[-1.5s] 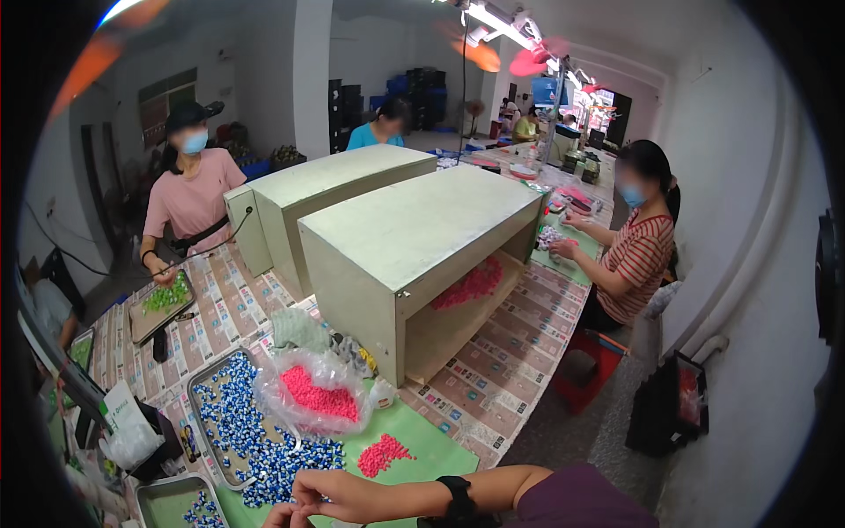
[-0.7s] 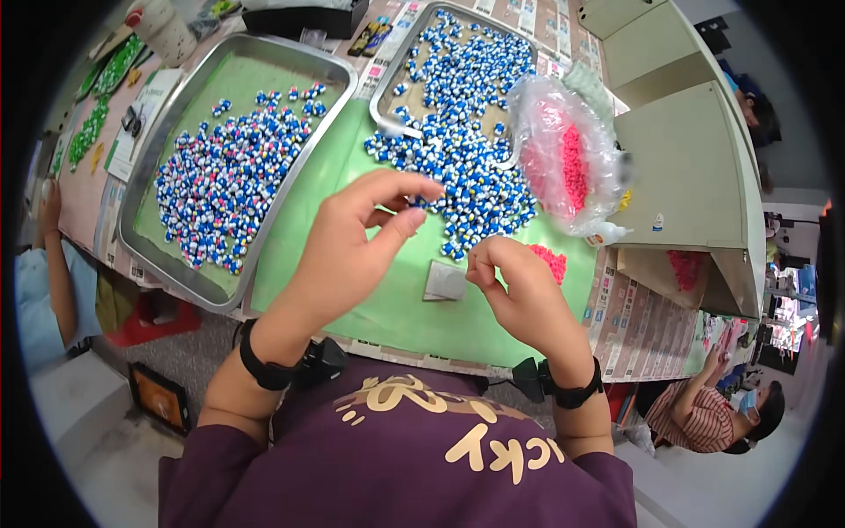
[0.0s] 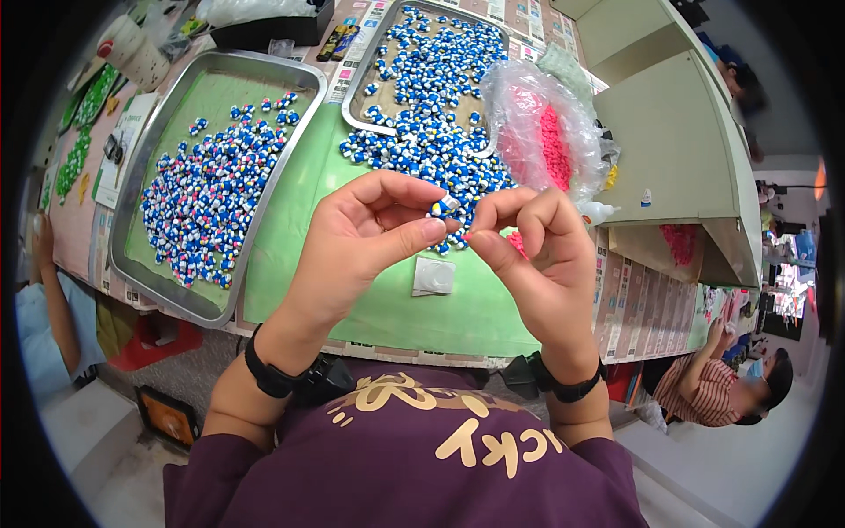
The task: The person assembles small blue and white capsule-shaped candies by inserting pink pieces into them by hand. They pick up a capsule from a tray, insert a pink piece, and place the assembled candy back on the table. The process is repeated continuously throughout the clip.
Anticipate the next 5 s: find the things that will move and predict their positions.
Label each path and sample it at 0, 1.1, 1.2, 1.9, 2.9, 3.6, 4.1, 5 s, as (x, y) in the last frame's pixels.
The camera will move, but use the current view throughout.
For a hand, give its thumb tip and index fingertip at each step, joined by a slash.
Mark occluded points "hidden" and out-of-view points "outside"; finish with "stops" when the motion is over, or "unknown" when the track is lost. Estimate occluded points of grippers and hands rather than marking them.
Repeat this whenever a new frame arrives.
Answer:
blue and white capsule: (445, 207) (203, 190) hidden hidden hidden hidden hidden hidden
blue and white capsule: hidden hidden hidden hidden hidden (388, 196) (437, 211) (376, 212)
left hand: (433, 229)/(434, 192) (212, 191)/(206, 177) (205, 185)/(197, 170) (358, 170)/(359, 158) (458, 242)/(462, 257) (391, 211)/(404, 185) (427, 229)/(434, 198) (368, 219)/(371, 202)
right hand: (476, 236)/(521, 245) (525, 249)/(535, 246) (518, 254)/(521, 250) (502, 256)/(502, 257) (465, 270)/(483, 273) (472, 272)/(471, 274) (471, 255)/(503, 261) (503, 224)/(537, 225)

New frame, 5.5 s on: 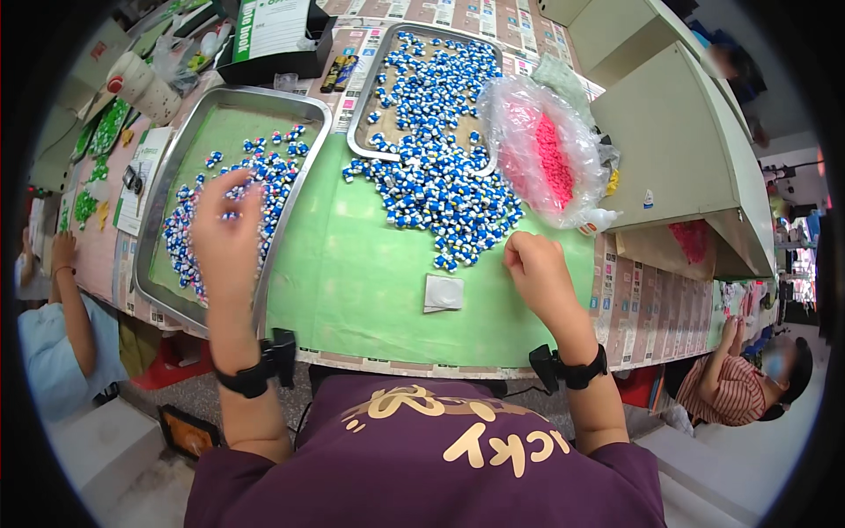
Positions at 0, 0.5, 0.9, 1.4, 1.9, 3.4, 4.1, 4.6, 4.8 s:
blue and white capsule: hidden hidden (463, 256) (463, 268) hidden (446, 225) (449, 252) hidden hidden
left hand: (256, 192)/(249, 173) (349, 191)/(346, 169) (453, 260)/(459, 255) (458, 275)/(462, 271) (459, 270)/(459, 266) (437, 243)/(434, 214) (440, 262)/(440, 244) (211, 206)/(201, 199) (269, 195)/(256, 179)
right hand: (514, 258)/(515, 259) (513, 262)/(513, 259) (484, 270)/(490, 267) (476, 288)/(486, 281) (476, 276)/(495, 274) (473, 245)/(508, 251) (470, 247)/(515, 236) (526, 274)/(530, 273) (519, 273)/(523, 273)

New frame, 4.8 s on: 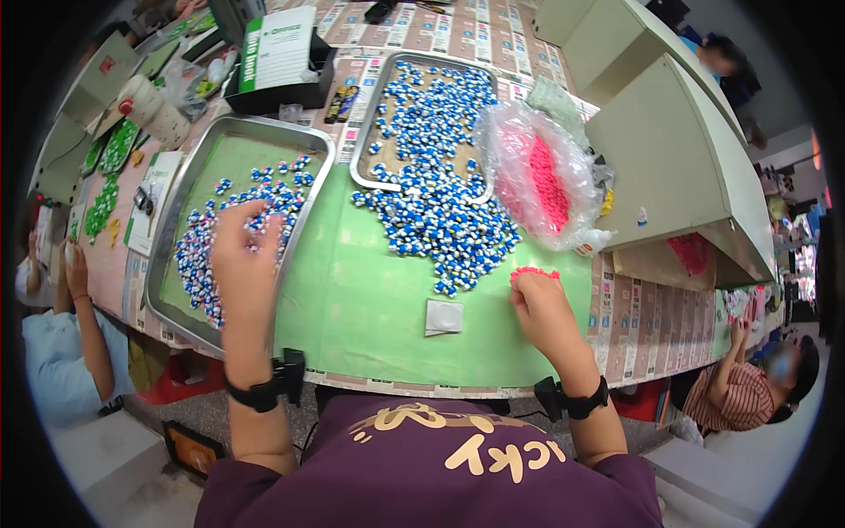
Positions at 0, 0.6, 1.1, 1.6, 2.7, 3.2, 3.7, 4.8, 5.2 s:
blue and white capsule: hidden hidden hidden hidden hidden (404, 254) (447, 261) hidden hidden
left hand: (277, 224)/(263, 208) (365, 217)/(359, 203) (451, 277)/(459, 282) (464, 277)/(464, 276) (383, 248)/(399, 229) (402, 263)/(412, 241) (430, 271)/(437, 251) (229, 234)/(220, 231) (360, 219)/(356, 202)
right hand: (517, 295)/(522, 296) (515, 305)/(513, 304) (478, 294)/(491, 291) (473, 288)/(494, 286) (481, 302)/(489, 301) (470, 309)/(479, 308) (470, 282)/(501, 292) (535, 275)/(538, 271) (517, 272)/(518, 272)

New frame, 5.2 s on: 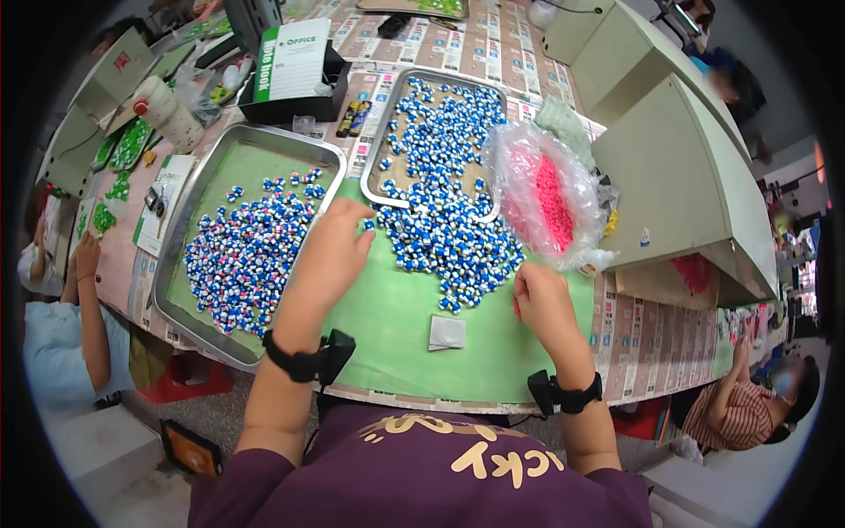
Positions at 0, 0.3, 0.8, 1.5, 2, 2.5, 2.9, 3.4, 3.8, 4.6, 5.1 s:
left hand: (370, 234)/(368, 217) (371, 235)/(370, 223) (398, 252)/(409, 249) (464, 292)/(472, 297) (451, 289)/(457, 294) (451, 309)/(453, 316) (450, 304)/(449, 312) (457, 305)/(459, 308) (453, 320)/(458, 317) (463, 332)/(465, 332) (480, 326)/(485, 326)
right hand: (521, 290)/(522, 291) (518, 296)/(515, 297) (518, 296)/(515, 293) (486, 316)/(496, 317) (470, 315)/(477, 307) (468, 328)/(464, 321) (475, 330)/(481, 325) (480, 321)/(488, 317) (476, 324)/(478, 315) (482, 337)/(491, 331) (502, 324)/(518, 325)

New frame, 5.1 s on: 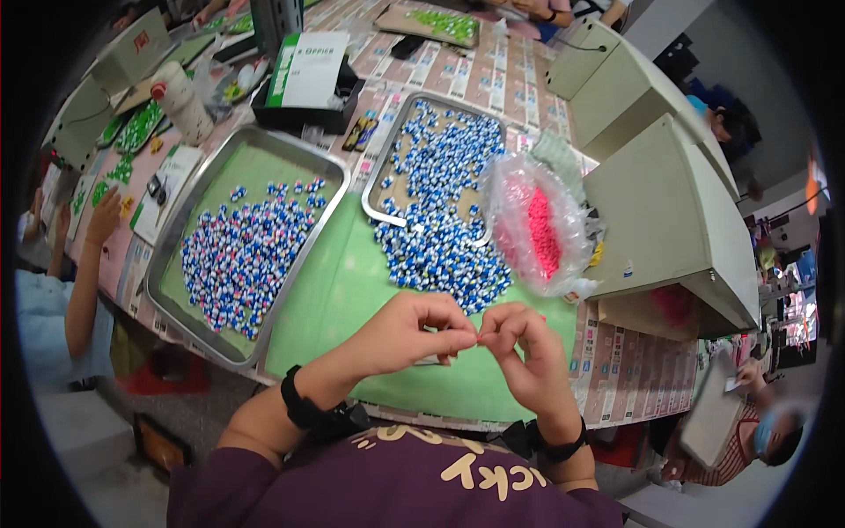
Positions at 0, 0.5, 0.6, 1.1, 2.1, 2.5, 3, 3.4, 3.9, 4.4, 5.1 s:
blue and white capsule: hidden (405, 275) (413, 276) (458, 286) (270, 234) hidden hidden hidden hidden hidden hidden
small pink piece: (478, 339) (474, 324) (473, 319) (469, 301) hidden hidden hidden hidden hidden hidden hidden
left hand: (469, 341)/(473, 341) (402, 280)/(414, 259) (406, 284)/(417, 261) (447, 302)/(447, 276) (276, 242)/(273, 232) (353, 254)/(352, 236) (392, 280)/(395, 268) (417, 275)/(423, 267) (466, 305)/(475, 312) (462, 302)/(467, 300) (407, 280)/(410, 261)
right hand: (489, 341)/(505, 341) (458, 341)/(461, 336) (456, 340)/(461, 336) (476, 302)/(509, 304) (524, 317)/(536, 317) (502, 321)/(502, 322) (493, 329)/(494, 327) (483, 335)/(495, 334) (477, 319)/(495, 324) (481, 311)/(494, 313) (454, 333)/(464, 320)

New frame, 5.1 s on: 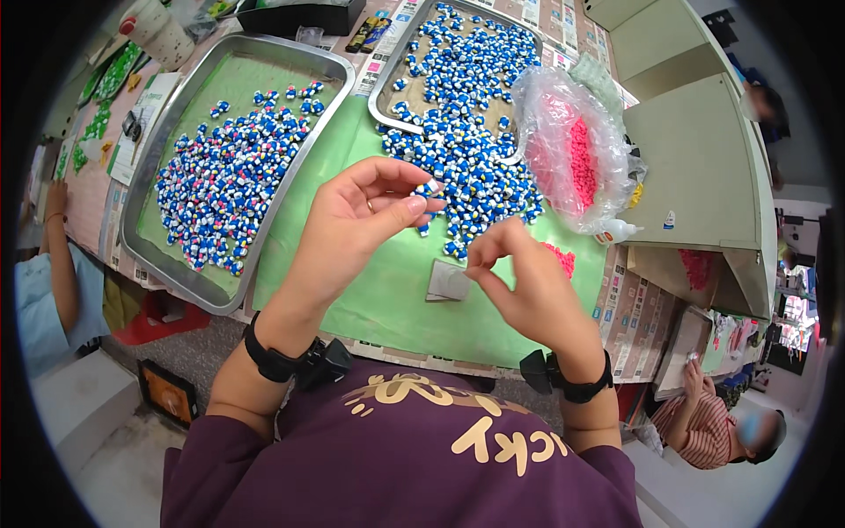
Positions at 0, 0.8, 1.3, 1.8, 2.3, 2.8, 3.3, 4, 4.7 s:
blue and white capsule: (428, 190) (491, 226) (215, 165) hidden hidden hidden hidden hidden hidden
blue and white capsule: (424, 230) (424, 230) (424, 230) (424, 230) (417, 228) hidden hidden hidden (419, 252)
left hand: (423, 200)/(427, 177) (479, 246)/(489, 225) (216, 171)/(209, 165) (403, 231)/(411, 211) (415, 245)/(416, 228) (444, 245)/(446, 237) (477, 288)/(484, 290) (464, 309)/(470, 307) (411, 268)/(423, 234)
right hand: (476, 268)/(492, 255) (502, 233)/(552, 226) (544, 267)/(554, 265) (529, 268)/(536, 267) (527, 267)/(533, 268) (519, 270)/(523, 268) (496, 292)/(513, 299) (487, 308)/(501, 315) (482, 274)/(494, 279)

